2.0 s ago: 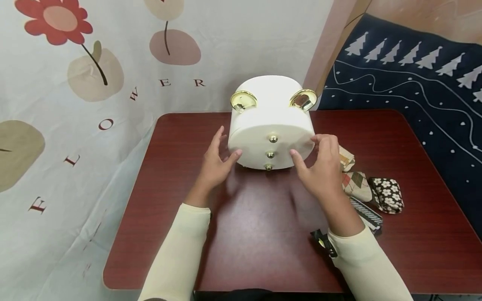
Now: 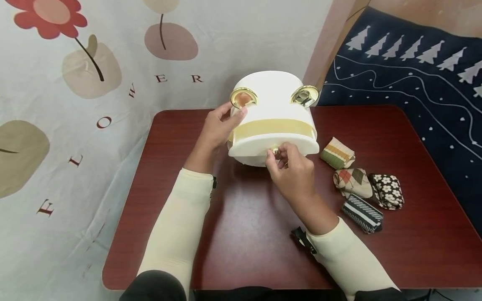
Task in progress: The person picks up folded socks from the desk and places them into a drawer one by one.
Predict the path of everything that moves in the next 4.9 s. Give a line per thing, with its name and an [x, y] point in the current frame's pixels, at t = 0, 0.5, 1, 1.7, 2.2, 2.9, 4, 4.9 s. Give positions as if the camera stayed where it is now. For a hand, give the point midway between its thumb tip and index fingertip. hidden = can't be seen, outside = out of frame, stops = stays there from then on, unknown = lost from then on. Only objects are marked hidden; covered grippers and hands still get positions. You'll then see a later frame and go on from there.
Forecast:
white arched drawer with gold knob: [273, 140] [276, 152] stops
folded beige argyle socks: [352, 182] [352, 182] [352, 182] [352, 182] [352, 182] [357, 180] [355, 182] [357, 165]
right hand: [268, 152] [273, 165] [273, 168] [328, 158] [339, 160] [344, 175] [343, 180] [342, 158]

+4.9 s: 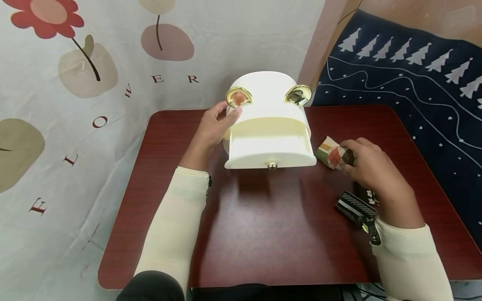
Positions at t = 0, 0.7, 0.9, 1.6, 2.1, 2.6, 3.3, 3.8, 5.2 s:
folded beige argyle socks: [341, 156] [340, 133] [336, 128] [303, 119] [271, 126] [260, 126] [254, 131] [252, 137] [246, 140]
right hand: [335, 156] [337, 132] [333, 127] [298, 118] [265, 122] [258, 124] [251, 128] [251, 138] [249, 142]

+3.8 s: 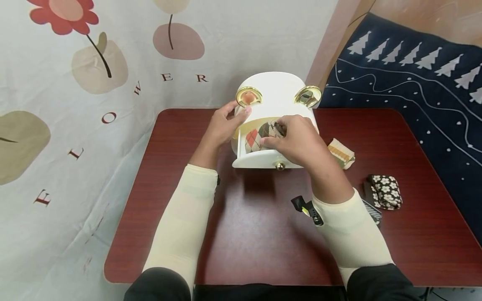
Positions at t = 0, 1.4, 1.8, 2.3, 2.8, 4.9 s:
folded beige argyle socks: [263, 136] [255, 139] [253, 139] [259, 139] stops
right hand: [261, 138] [259, 141] [256, 139] [267, 125] [335, 108] unknown

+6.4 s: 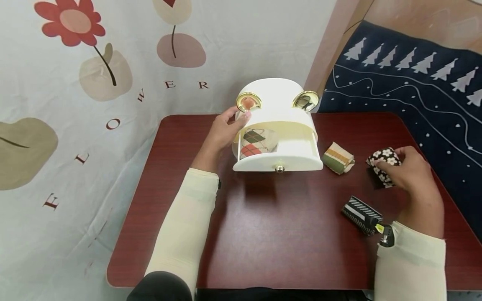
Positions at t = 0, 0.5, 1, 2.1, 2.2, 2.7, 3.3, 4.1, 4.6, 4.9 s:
folded dark floral socks: [384, 166] [364, 143] [336, 124] [295, 131] [294, 132] [292, 136] [293, 139] stops
right hand: [386, 157] [362, 131] [333, 114] [292, 124] [292, 125] [291, 132] [296, 138] [301, 131] [312, 130] [302, 144]

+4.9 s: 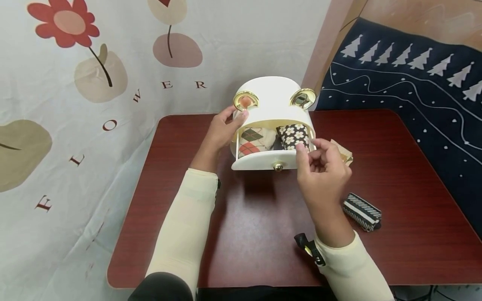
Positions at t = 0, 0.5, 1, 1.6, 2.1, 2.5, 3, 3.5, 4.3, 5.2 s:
white arched drawer with gold knob: [276, 154] [276, 154] [277, 154] [276, 154] [275, 146] [274, 138] [274, 133] stops
right hand: [300, 143] [281, 161] [274, 168] [272, 168] [269, 158] [268, 146] [267, 140] [267, 136] [268, 144] [264, 152]

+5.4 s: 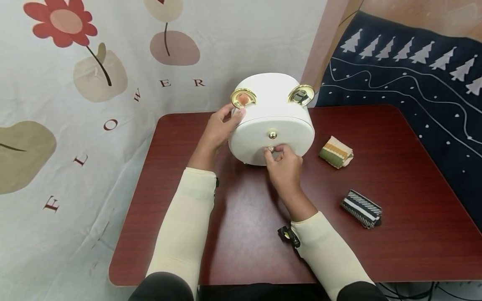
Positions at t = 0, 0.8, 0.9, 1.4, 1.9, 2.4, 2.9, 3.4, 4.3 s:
white rectangular drawer with gold knob: [270, 148] [272, 149] [272, 149] [272, 152] [272, 156] [274, 160] [275, 166] stops
right hand: [263, 149] [264, 152] [264, 153] [265, 159] [265, 167] [268, 174] [268, 181] [268, 183] [267, 139]

